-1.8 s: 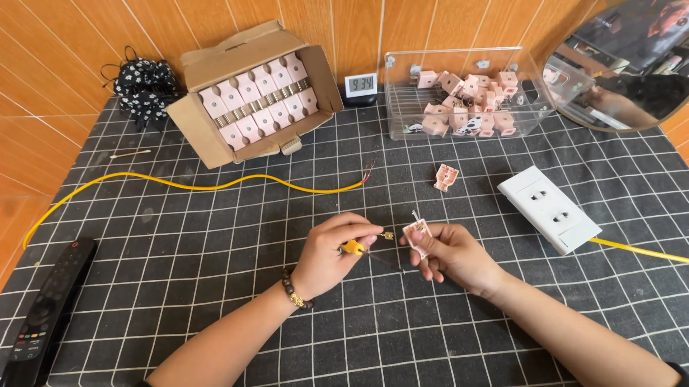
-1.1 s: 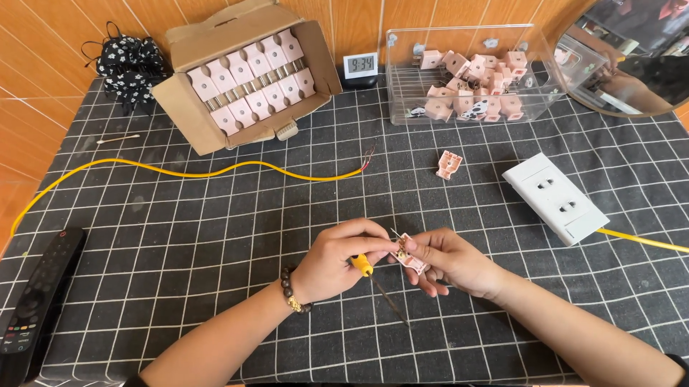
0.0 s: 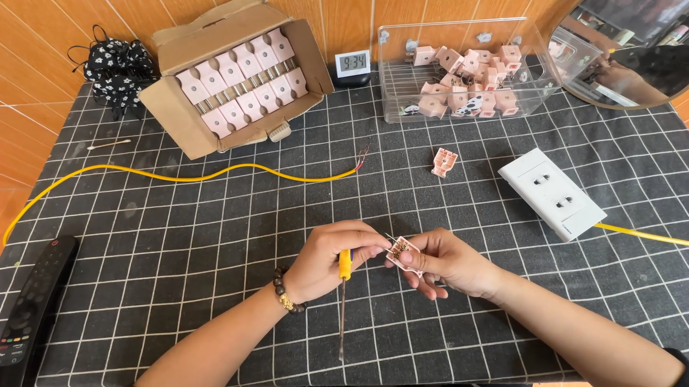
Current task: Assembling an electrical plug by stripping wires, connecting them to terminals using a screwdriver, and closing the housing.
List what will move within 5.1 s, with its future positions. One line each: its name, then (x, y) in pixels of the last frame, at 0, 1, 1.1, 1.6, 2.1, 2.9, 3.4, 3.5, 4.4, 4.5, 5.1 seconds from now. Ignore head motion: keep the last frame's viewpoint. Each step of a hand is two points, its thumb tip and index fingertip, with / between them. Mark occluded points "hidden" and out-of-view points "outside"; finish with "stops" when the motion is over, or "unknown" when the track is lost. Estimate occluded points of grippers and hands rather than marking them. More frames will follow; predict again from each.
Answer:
pink plug body with prongs: (405, 255) (438, 204) (441, 202) (436, 207) (435, 207) (432, 208) (433, 208) (433, 207) (403, 218) (396, 243) (431, 209)
pink plug cover half: (444, 162) (444, 162) (444, 162) (444, 162) (444, 162) (444, 162) (444, 162) (444, 162) (401, 194) (387, 216) (381, 236)
yellow-handled screwdriver: (344, 273) (341, 202) (359, 213) (363, 228) (364, 228) (367, 230) (369, 232) (370, 230) (339, 195) (332, 203) (332, 203)
left hand: (380, 247)/(393, 243) (348, 212)/(345, 195) (355, 222)/(362, 199) (362, 231)/(370, 221) (358, 232)/(363, 224) (372, 245)/(366, 210) (369, 241)/(381, 231) (377, 241)/(378, 231) (333, 217)/(348, 199) (353, 221)/(365, 207) (382, 249)/(388, 241)
right hand: (396, 253)/(401, 275) (435, 197)/(422, 212) (437, 198)/(426, 212) (431, 209)/(424, 222) (430, 209)/(421, 228) (427, 211)/(422, 231) (428, 212)/(425, 233) (428, 212)/(425, 232) (409, 231)/(404, 221) (397, 252)/(388, 249) (432, 205)/(408, 210)

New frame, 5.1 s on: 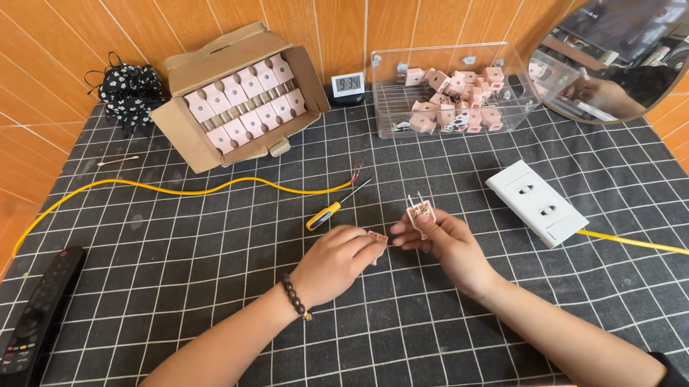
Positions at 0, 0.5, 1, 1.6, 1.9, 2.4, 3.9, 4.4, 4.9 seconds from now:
pink plug body with prongs: (421, 216) (408, 231) (408, 231) (405, 234) (405, 239) (398, 248) (393, 247) stops
pink plug cover half: (376, 243) (377, 240) (384, 242) (377, 248) (387, 249) stops
left hand: (377, 254)/(382, 246) (367, 237)/(363, 237) (366, 242)/(378, 223) (378, 264)/(382, 229) (389, 267)/(385, 227) (391, 264)/(389, 228) (397, 268)/(386, 231) (391, 267)/(388, 230) (392, 270)/(385, 229)
right hand: (422, 211)/(400, 218) (409, 226)/(389, 234) (405, 229)/(386, 238) (400, 231)/(384, 240) (402, 243)/(386, 234) (408, 240)/(380, 240) (404, 243)/(383, 247) stops

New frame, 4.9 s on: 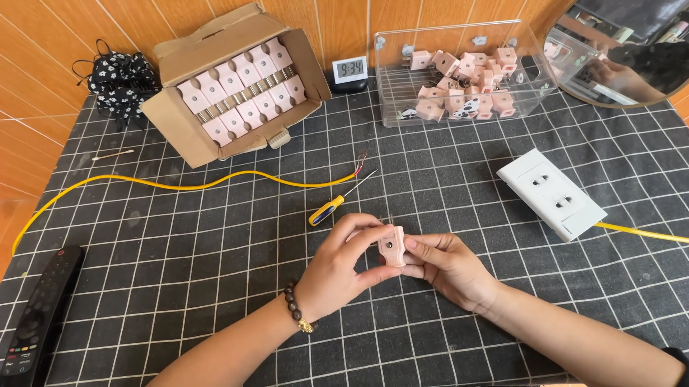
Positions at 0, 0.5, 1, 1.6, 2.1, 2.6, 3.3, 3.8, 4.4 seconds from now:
pink plug body with prongs: (397, 245) (392, 245) (382, 238) (397, 259) (395, 257) (429, 219) (437, 200) (433, 203) (427, 206)
pink plug cover half: (391, 246) (389, 246) (380, 240) (395, 260) (392, 258) (429, 219) (436, 201) (432, 204) (424, 208)
yellow-handled screwdriver: (332, 206) (332, 206) (332, 206) (332, 206) (332, 206) (342, 201) (363, 229) (366, 238) (373, 234)
left hand: (398, 271)/(391, 229) (394, 258)/(390, 236) (380, 242)/(381, 224) (396, 263)/(389, 232) (393, 262)/(389, 237) (344, 215)/(345, 194) (363, 236)/(370, 217) (368, 241)/(373, 227) (369, 245)/(384, 231)
right hand: (409, 244)/(390, 242) (388, 267)/(386, 239) (439, 248)/(431, 236) (403, 255)/(397, 259) (405, 248)/(389, 255) (425, 226)/(422, 219) (431, 208)/(431, 199) (426, 213)/(429, 204) (420, 220)/(431, 209)

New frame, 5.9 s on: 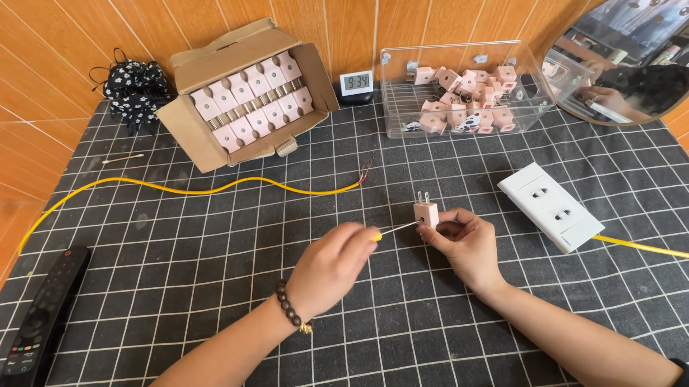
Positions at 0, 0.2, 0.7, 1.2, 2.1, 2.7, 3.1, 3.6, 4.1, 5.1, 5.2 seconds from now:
pink plug body with prongs: (426, 215) (426, 215) (427, 215) (424, 217) (423, 216) (429, 216) (430, 216) (425, 221) (426, 226) (415, 249) (409, 259)
pink plug cover half: (423, 217) (423, 217) (423, 217) (421, 219) (420, 219) (426, 217) (428, 218) (423, 223) (424, 228) (415, 252) (409, 261)
yellow-handled screwdriver: (375, 236) (370, 235) (375, 237) (373, 240) (366, 238) (365, 244) (363, 245) (381, 248) (383, 251) (400, 231) (400, 231)
left hand: (374, 244)/(380, 234) (373, 244)/(372, 222) (374, 245)/(377, 232) (369, 247)/(376, 251) (370, 242)/(369, 222) (371, 242)/(378, 239) (373, 245)/(381, 235) (376, 259)/(381, 246) (380, 259)/(388, 247) (400, 272)/(400, 236) (397, 274)/(399, 251)
right hand: (420, 228)/(430, 220) (419, 230)/(430, 220) (419, 229)/(429, 220) (416, 231)/(426, 221) (417, 230)/(426, 220) (422, 232)/(436, 220) (426, 234)/(442, 219) (423, 239)/(434, 224) (423, 242)/(432, 232) (412, 263)/(410, 240) (409, 273)/(404, 249)

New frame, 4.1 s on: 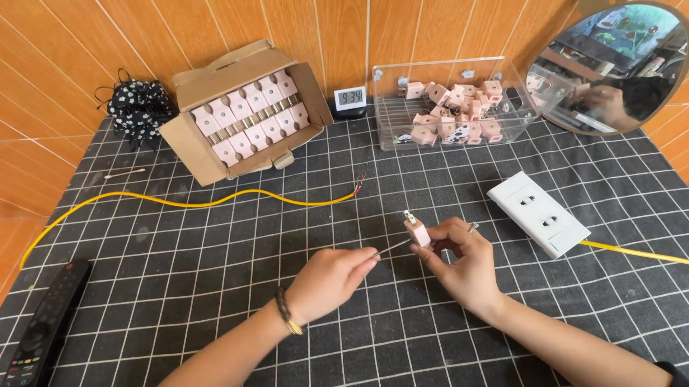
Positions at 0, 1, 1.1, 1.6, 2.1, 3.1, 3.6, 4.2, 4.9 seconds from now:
pink plug body with prongs: (417, 232) (407, 256) (401, 265) (362, 241) (335, 225) (302, 113) stops
pink plug cover half: (415, 234) (407, 258) (401, 267) (363, 243) (335, 227) (302, 113) stops
yellow-handled screwdriver: (375, 256) (389, 236) (389, 236) (389, 236) (380, 240) (438, 161) stops
left hand: (374, 265)/(381, 254) (393, 278)/(392, 243) (390, 280)/(391, 257) (362, 254)/(358, 241) (337, 237)/(331, 227) (301, 116)/(297, 116) (300, 118)/(294, 116) (291, 112)/(291, 100) (326, 210)/(329, 192)
right hand: (415, 248)/(423, 238) (405, 269)/(402, 247) (401, 279)/(396, 255) (387, 295)/(368, 259) (404, 276)/(405, 239) (416, 203)/(425, 181) (414, 196)/(441, 173) (414, 197)/(437, 174) (401, 208)/(416, 166)

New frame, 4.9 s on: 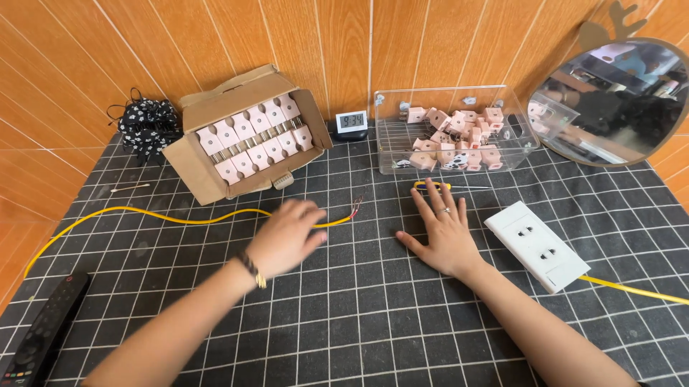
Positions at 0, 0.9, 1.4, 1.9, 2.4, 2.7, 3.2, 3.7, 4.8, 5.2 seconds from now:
yellow-handled screwdriver: (439, 187) (500, 182) (493, 191) stops
cardboard box of pink plugs: (251, 138) (251, 138) (251, 138) (250, 138) (249, 114) (354, 213) (379, 235) (382, 238) (381, 223) (380, 220)
yellow cable with stripped end: (197, 221) (157, 246) (144, 224) (135, 239) stops
left hand: (321, 233)/(326, 214) (269, 272)/(267, 273) (281, 212)/(279, 211) (209, 156)/(205, 162) (171, 156)/(188, 170) (265, 217)/(277, 246) (288, 229)/(310, 226) (328, 236)/(302, 187) (304, 216)/(314, 189) (308, 226)/(317, 214)
right hand: (396, 233)/(413, 190) (467, 207)/(482, 192) (437, 228)/(441, 210) (435, 227)/(440, 210) (431, 230)/(437, 204) (474, 211)/(431, 192) (439, 263)/(437, 206) (423, 275)/(435, 202) (444, 217)/(440, 178) (453, 225)/(447, 207)

